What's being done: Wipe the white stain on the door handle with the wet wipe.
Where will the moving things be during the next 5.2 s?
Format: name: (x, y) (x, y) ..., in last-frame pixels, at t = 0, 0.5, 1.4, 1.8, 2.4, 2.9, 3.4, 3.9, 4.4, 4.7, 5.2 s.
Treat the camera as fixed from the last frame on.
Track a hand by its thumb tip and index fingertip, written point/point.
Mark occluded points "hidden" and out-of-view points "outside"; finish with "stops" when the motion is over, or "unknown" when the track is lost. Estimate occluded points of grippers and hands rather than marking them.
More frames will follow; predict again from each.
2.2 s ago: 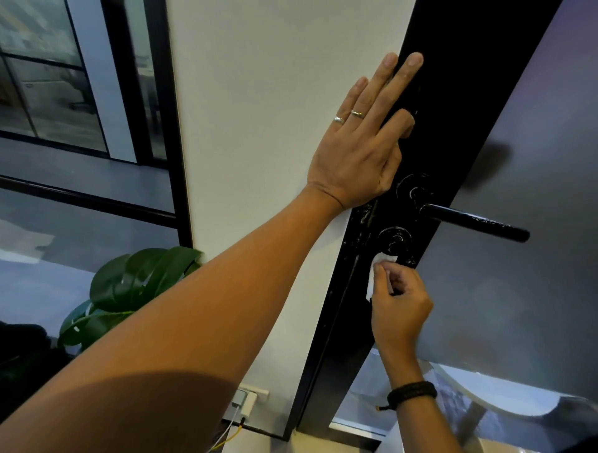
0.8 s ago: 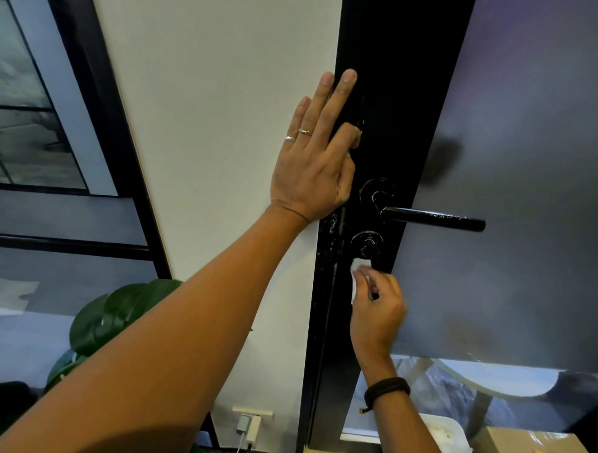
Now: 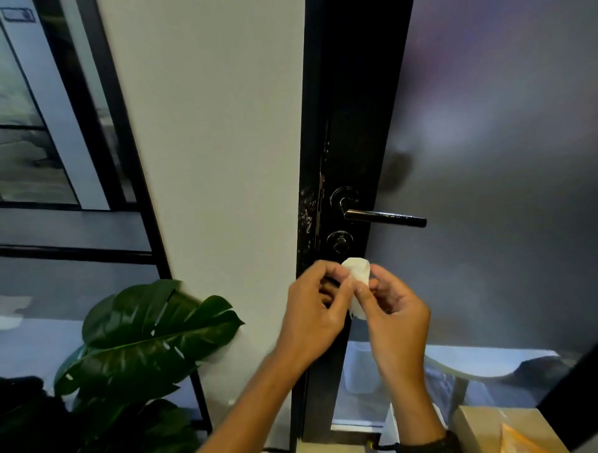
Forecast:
white wet wipe: (356, 278) (358, 340) (362, 352) (375, 354) (355, 360) (358, 339) (363, 343) (326, 334) (329, 326) (337, 324) (338, 335)
left hand: (349, 279)/(348, 276) (357, 333)/(354, 326) (331, 323)/(344, 331) (374, 354)/(362, 353) (303, 319)/(315, 319) (307, 327)/(315, 317) (347, 332)/(346, 326) (317, 305)/(318, 302) (300, 303)/(306, 296) (300, 301)/(310, 294) (318, 313)/(318, 308)
right hand: (360, 283)/(369, 263) (369, 330)/(368, 319) (399, 334)/(389, 331) (390, 331)/(387, 330) (375, 353)/(371, 346) (369, 315)/(361, 315) (351, 326)/(347, 306) (358, 330)/(355, 310) (366, 317)/(363, 299) (374, 307)/(379, 288) (364, 338)/(366, 331)

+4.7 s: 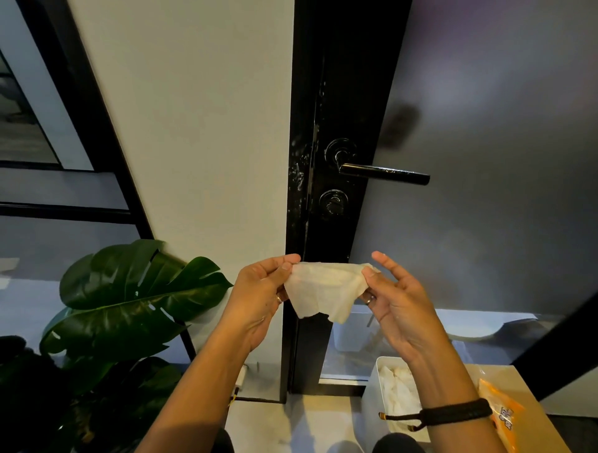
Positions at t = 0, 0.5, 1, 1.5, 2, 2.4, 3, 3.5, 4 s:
white wet wipe: (327, 289) (328, 299) (343, 250) (387, 177) (342, 145) (329, 77) (325, 115) (334, 142) (329, 142)
left hand: (288, 265)/(299, 258) (307, 277)/(307, 272) (344, 255)/(354, 247) (299, 163)/(306, 139) (310, 123)/(313, 99) (308, 124)/(301, 99) (310, 124)/(302, 105) (308, 124)/(300, 110) (308, 123)/(300, 116)
right hand: (366, 272)/(373, 252) (355, 302)/(356, 295) (350, 248)/(348, 240) (399, 168)/(409, 144) (373, 150)/(350, 138) (343, 81)/(339, 75) (342, 119)/(333, 108) (353, 150)/(337, 145) (342, 142)/(328, 144)

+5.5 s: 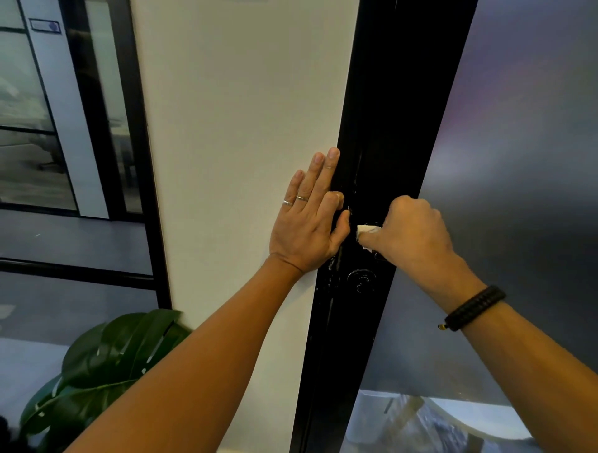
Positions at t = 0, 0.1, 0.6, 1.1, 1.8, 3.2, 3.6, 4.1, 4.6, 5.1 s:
white wet wipe: (367, 233) (367, 233) (383, 232) (399, 231) (416, 258) (363, 266) (361, 225) (363, 222) (357, 258) (376, 269)
right hand: (361, 237)/(386, 230) (360, 236)/(385, 228) (374, 254)/(364, 229) (388, 220)/(398, 224) (425, 268)/(425, 257) (358, 258)/(362, 258) (328, 271)/(360, 225) (332, 272)/(364, 224) (352, 265)/(356, 254) (387, 266)/(392, 264)

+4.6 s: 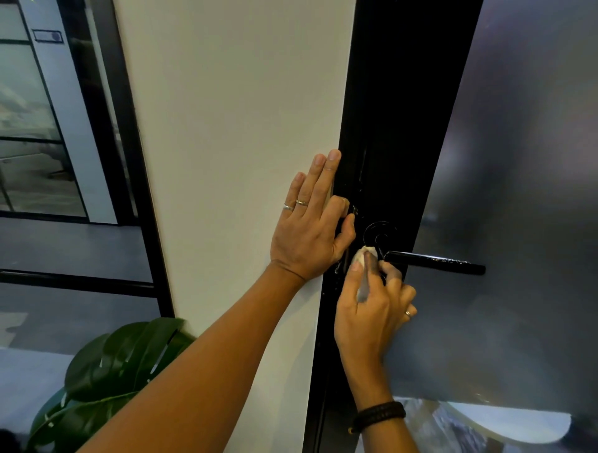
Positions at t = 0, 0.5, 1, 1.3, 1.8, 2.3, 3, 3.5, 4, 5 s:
white wet wipe: (364, 259) (384, 270) (383, 273) (356, 275) (355, 276) (394, 288) (383, 290) (386, 299) (360, 283) (377, 264)
left hand: (346, 210)/(338, 207) (344, 209)/(337, 208) (345, 209)/(338, 208) (345, 210)/(338, 207) (344, 209)/(338, 207) (344, 210)/(337, 209) (343, 209)/(336, 206) (341, 208)/(338, 197) (339, 207)/(326, 187) (339, 205)/(335, 194)
right hand: (359, 267)/(364, 255) (397, 267)/(402, 264) (397, 288)/(384, 270) (366, 286)/(359, 276) (350, 299)/(358, 277) (394, 296)/(393, 279) (387, 289)/(384, 275) (384, 287)/(385, 278) (369, 287)/(362, 276) (353, 286)/(352, 289)

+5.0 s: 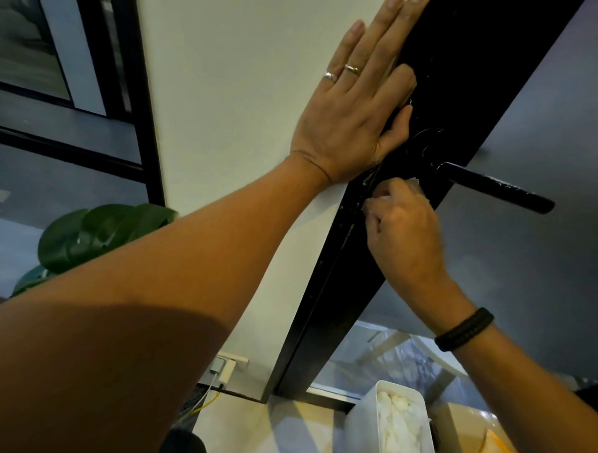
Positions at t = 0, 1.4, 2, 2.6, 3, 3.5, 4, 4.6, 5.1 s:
white wet wipe: (413, 185) (364, 214) (367, 221) (388, 252) (393, 210) (409, 222) (411, 205) (397, 234) (362, 221)
left hand: (395, 94)/(390, 79) (396, 93)/(389, 64) (396, 96)/(388, 83) (394, 99)/(387, 93) (397, 99)/(389, 95) (398, 99)/(392, 89) (401, 98)/(394, 90) (402, 100)/(386, 96) (401, 101)/(388, 99)
right hand: (377, 206)/(374, 210) (379, 197)/(371, 205) (384, 208)/(381, 211) (405, 244)/(403, 244) (398, 223)/(396, 212) (417, 220)/(405, 214) (418, 214)/(413, 201) (420, 220)/(408, 213) (376, 211)/(385, 208)

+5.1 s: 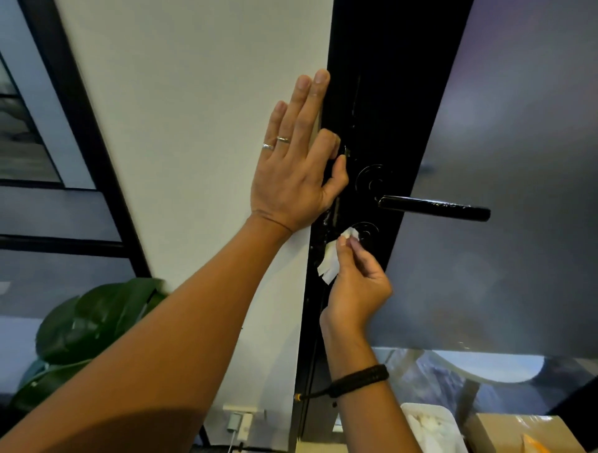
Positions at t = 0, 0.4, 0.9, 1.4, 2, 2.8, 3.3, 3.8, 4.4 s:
white wet wipe: (334, 256) (332, 247) (332, 237) (342, 172) (349, 52) (347, 263) (333, 232) (343, 243) (372, 222)
left hand: (335, 151)/(325, 150) (334, 151)/(326, 148) (324, 149)/(327, 146) (314, 166)/(317, 120) (304, 152)/(308, 128) (341, 111)/(348, 97) (342, 112)/(349, 106) (338, 116)/(347, 114) (340, 110)/(348, 114)
right hand: (344, 244)/(352, 239) (334, 238)/(342, 235) (336, 245)/(334, 238) (325, 191)/(343, 169) (351, 70)/(357, 49) (350, 261)/(354, 252) (335, 233)/(343, 229) (346, 246)/(351, 248) (369, 215)/(373, 212)

